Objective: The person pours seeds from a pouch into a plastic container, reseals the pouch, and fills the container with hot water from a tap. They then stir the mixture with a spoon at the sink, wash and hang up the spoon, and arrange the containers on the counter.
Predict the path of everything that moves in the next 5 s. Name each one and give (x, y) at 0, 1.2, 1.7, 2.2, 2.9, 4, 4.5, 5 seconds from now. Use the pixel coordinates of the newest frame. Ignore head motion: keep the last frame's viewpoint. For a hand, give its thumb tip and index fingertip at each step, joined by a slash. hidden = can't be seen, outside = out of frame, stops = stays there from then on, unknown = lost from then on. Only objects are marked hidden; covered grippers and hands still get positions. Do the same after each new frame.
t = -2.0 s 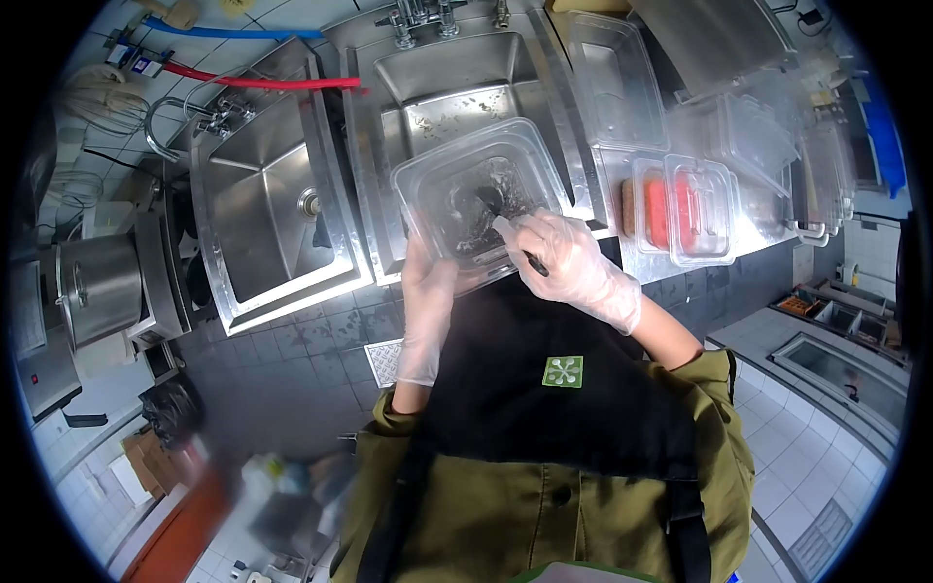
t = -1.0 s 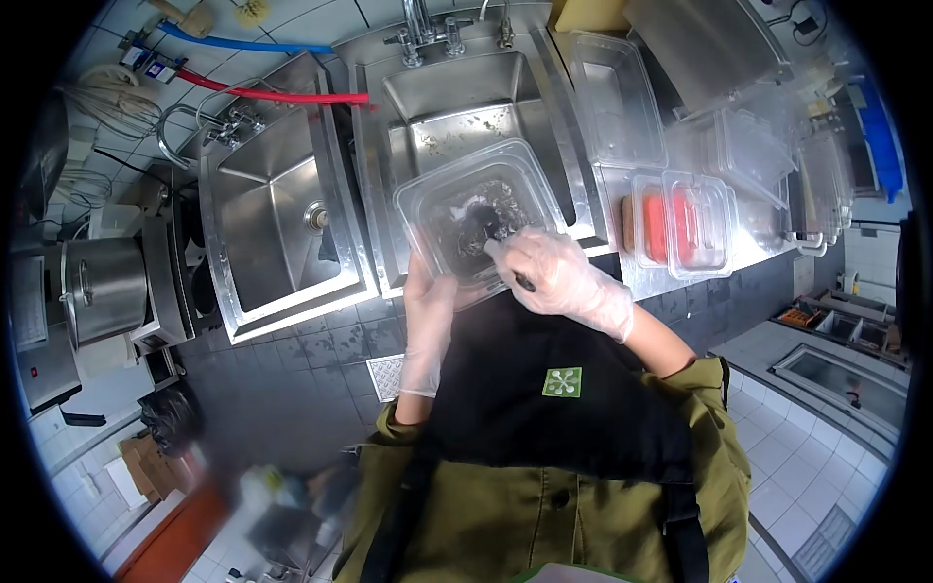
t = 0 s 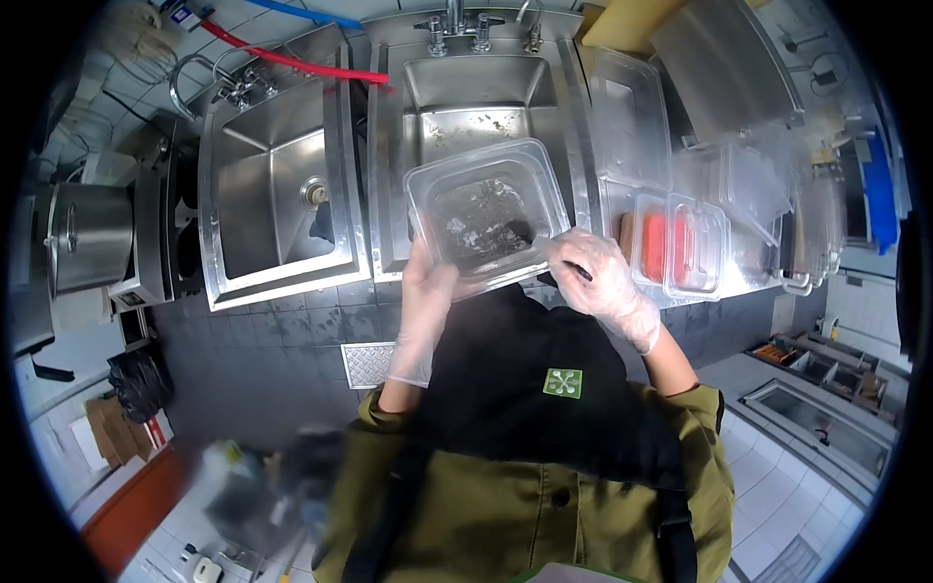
clear square plastic container with seeds: (487, 214) (490, 223) (492, 227) (496, 223) (497, 228) (505, 236) (517, 232) (521, 216)
long black spoon: (551, 251) (524, 273) (504, 284) (480, 248) (495, 251) (506, 250) (536, 243) hidden
left hand: (449, 268)/(427, 217) (454, 275)/(433, 222) (458, 278)/(439, 226) (460, 275)/(443, 222) (456, 278)/(444, 222) (464, 281)/(457, 227) (490, 271)/(476, 214) (469, 264)/(453, 210)
right hand: (553, 264)/(545, 250) (524, 281)/(511, 266) (508, 294)/(492, 280) (488, 261)/(469, 241) (501, 266)/(482, 246) (510, 265)/(494, 251) (530, 280)/(530, 276) (524, 253)/(525, 246)

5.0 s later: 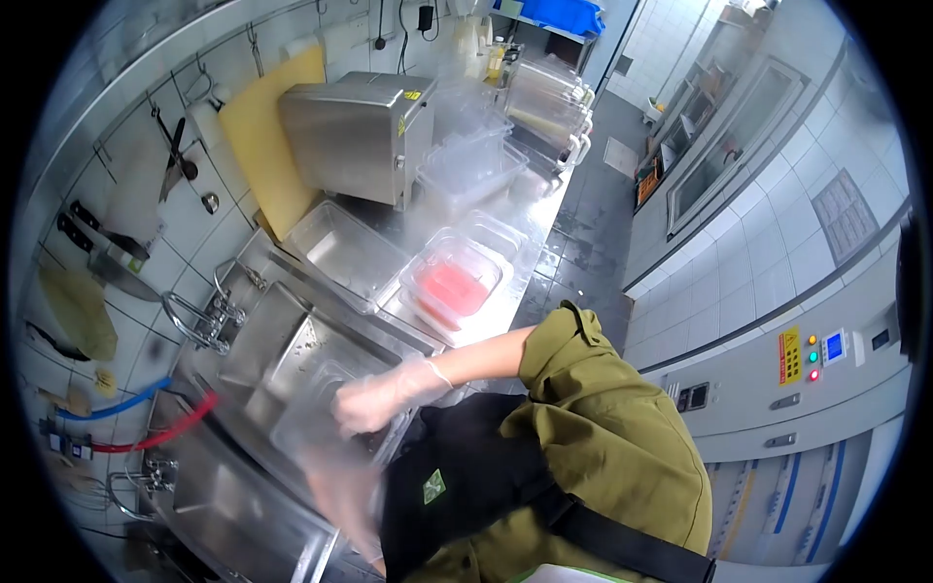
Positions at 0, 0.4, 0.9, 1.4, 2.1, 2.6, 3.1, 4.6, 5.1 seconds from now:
clear square plastic container with seeds: (332, 415) (328, 421) (321, 416) (319, 416) (313, 417) (319, 425) (329, 427) stops
long black spoon: hidden hidden hidden hidden hidden (349, 442) (353, 451) (331, 425) (353, 426)
right hand: (348, 437)/(349, 430) (367, 472)/(365, 466) (351, 467)/(349, 460) (364, 459)/(359, 455) (353, 459)/(348, 456) (373, 442)/(342, 450) (373, 454)/(348, 461) (358, 430)/(327, 432) (366, 430)/(351, 433)

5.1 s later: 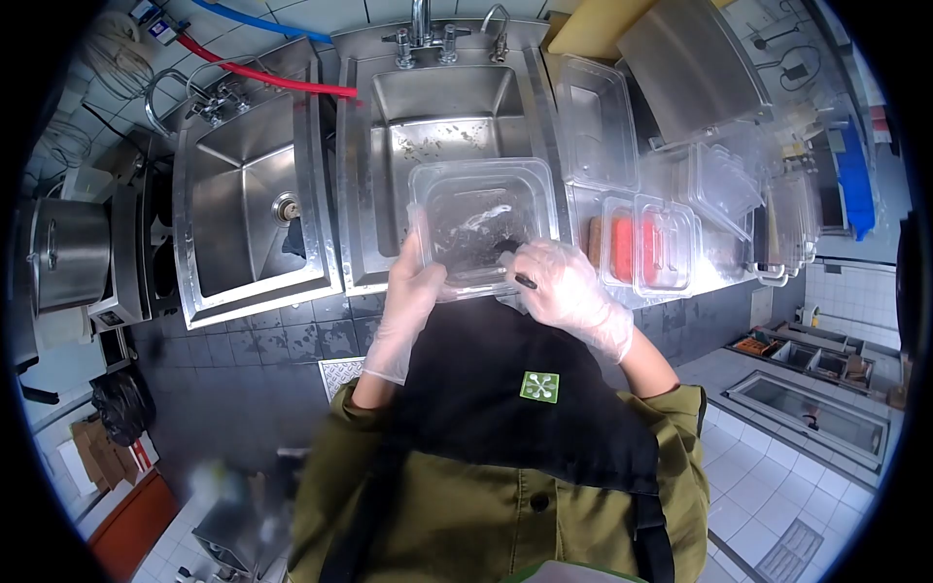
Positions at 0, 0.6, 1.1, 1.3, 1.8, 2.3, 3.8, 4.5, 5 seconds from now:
long black spoon: (516, 262) (488, 266) (508, 261) (499, 273) (511, 267) (511, 259) (496, 247) (456, 244) (499, 231)
right hand: (521, 278)/(508, 265) (491, 279)/(477, 259) (505, 272)/(494, 251) (499, 288)/(487, 266) (513, 279)/(503, 264) (512, 272)/(502, 256) (501, 264)/(488, 242) (470, 271)/(448, 250) (509, 252)/(489, 233)

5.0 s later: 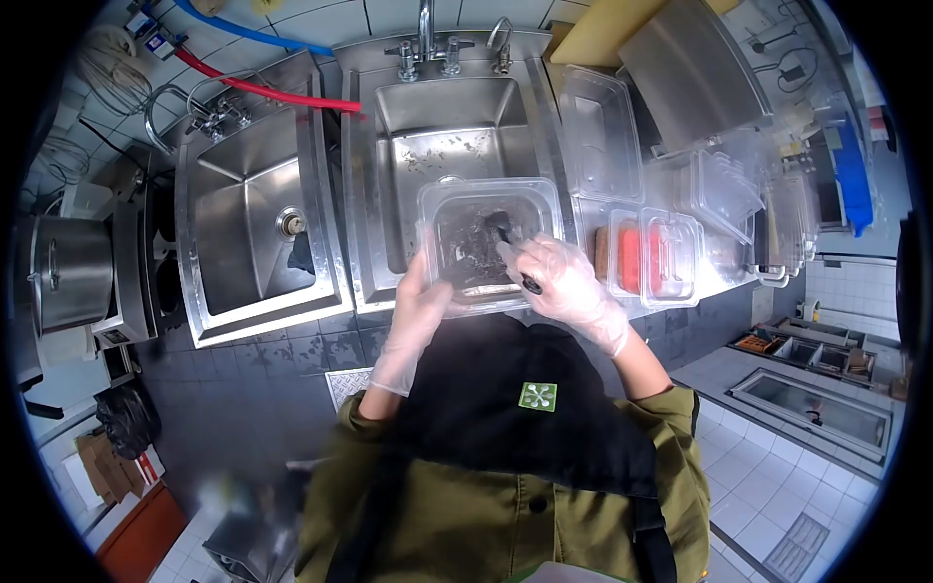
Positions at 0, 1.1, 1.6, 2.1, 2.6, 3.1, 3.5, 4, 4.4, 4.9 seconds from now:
long black spoon: (515, 254) (504, 276) (529, 268) (493, 305) (488, 267) (496, 299) (505, 294) (531, 255) (503, 295) (527, 275)
right hand: (525, 273)/(506, 257) (510, 283)/(494, 278) (528, 271)/(525, 271) (507, 322)/(482, 305) (501, 297)/(489, 283) (503, 316)/(488, 302) (501, 304)/(493, 285) (526, 275)/(523, 254) (502, 307)/(492, 289) (532, 294)/(529, 286)

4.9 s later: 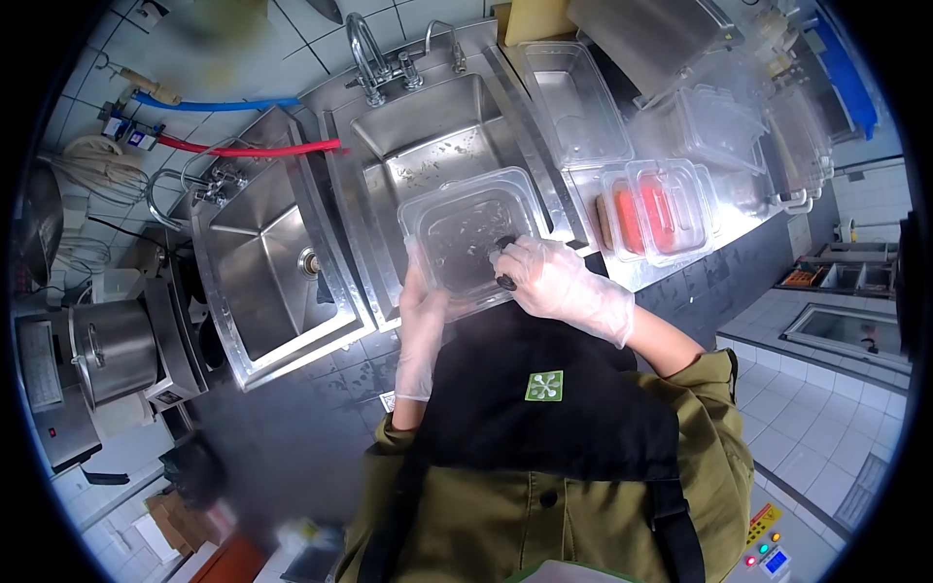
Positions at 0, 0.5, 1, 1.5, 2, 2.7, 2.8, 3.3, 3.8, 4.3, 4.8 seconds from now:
clear square plastic container with seeds: (472, 240) (480, 227) (474, 208) (479, 201) (472, 194) (485, 196) (487, 198) (458, 147) outside hidden outside
long black spoon: (504, 262) (481, 261) (504, 223) (487, 214) (501, 222) (492, 216) (497, 209) (477, 137) hidden hidden hidden
left hand: (445, 297)/(423, 242) (448, 276)/(427, 231) (447, 259)/(427, 214) (449, 251)/(433, 207) (438, 240)/(423, 201) (452, 242)/(431, 197) (451, 243)/(432, 197) (404, 183)/(399, 141) outside unknown
right hand: (515, 280)/(508, 273) (491, 280)/(474, 268) (520, 230)/(509, 220) (502, 239)/(480, 225) (506, 229)/(499, 221) (497, 230)/(485, 225) (505, 221)/(494, 218) (481, 148)/(479, 151) unknown

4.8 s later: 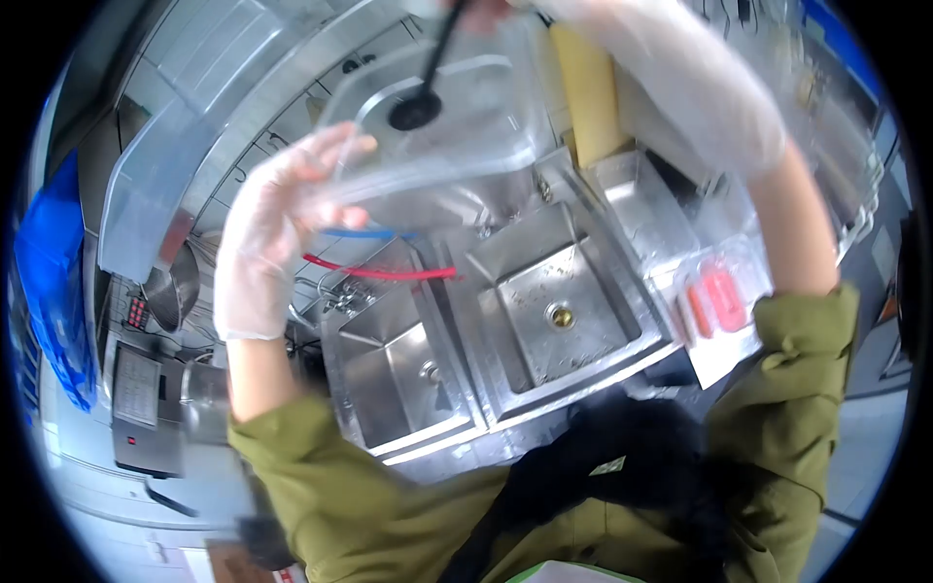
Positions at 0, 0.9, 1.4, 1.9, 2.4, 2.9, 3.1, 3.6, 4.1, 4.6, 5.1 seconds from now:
clear square plastic container with seeds: (434, 128) (517, 309) (514, 326) (516, 325) (516, 323) (523, 291) (530, 264) (534, 252) (528, 250) (530, 255) (526, 259)
long black spoon: (445, 36) (598, 177) (550, 219) (548, 222) (547, 219) (575, 210) (560, 224) (549, 241) (542, 240) (547, 246) (542, 255)
left hand: (314, 166)/(351, 132) (487, 348)/(473, 314) (491, 357)/(470, 345) (490, 356)/(481, 343) (492, 352)/(481, 337) (504, 318)/(489, 296) (512, 288)/(502, 269) (518, 274)/(507, 254) (513, 270)/(502, 252) (513, 279)/(502, 257) (508, 282)/(499, 263)
right hand: (469, 3)/(455, 43) (618, 153)/(604, 164) (548, 195)/(548, 206) (541, 205)/(542, 192) (538, 206)/(542, 192) (574, 201)/(572, 202) (562, 215)/(561, 215) (551, 244)/(548, 240) (544, 245)/(539, 242) (546, 246)/(545, 246) (543, 254)/(540, 253)

